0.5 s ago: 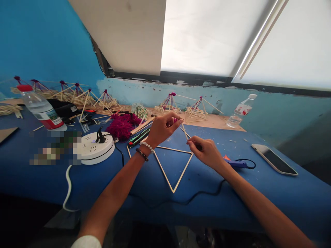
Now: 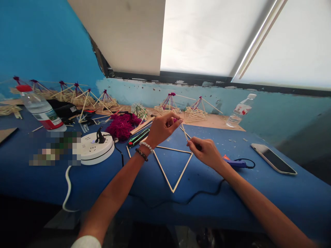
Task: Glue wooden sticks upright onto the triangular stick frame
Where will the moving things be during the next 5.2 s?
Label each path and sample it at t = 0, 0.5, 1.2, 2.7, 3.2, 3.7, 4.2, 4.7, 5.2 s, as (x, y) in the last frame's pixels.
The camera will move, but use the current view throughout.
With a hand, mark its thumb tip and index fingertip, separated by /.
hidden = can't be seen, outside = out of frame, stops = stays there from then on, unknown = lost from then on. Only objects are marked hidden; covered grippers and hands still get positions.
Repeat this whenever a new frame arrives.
left hand: (182, 121)/(179, 123) (182, 121)/(179, 123) (182, 121)/(179, 123) (87, 140)/(82, 141) unknown
right hand: (188, 143)/(191, 150) (188, 143)/(193, 153) (189, 142)/(188, 145) (189, 140)/(186, 140) (191, 139)/(187, 137) (199, 136)/(194, 134) (197, 133)/(194, 133) (208, 138)/(204, 138) (233, 167)/(224, 155)

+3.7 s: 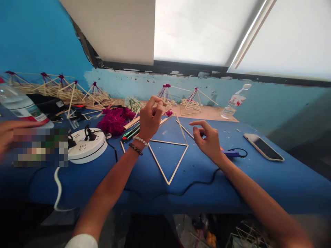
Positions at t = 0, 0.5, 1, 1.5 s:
left hand: (160, 102)/(163, 107) (157, 100)/(158, 107) (156, 99)/(157, 102) unknown
right hand: (192, 129)/(188, 127) (191, 126)/(188, 126) (201, 130)/(198, 131) (225, 157)/(216, 146)

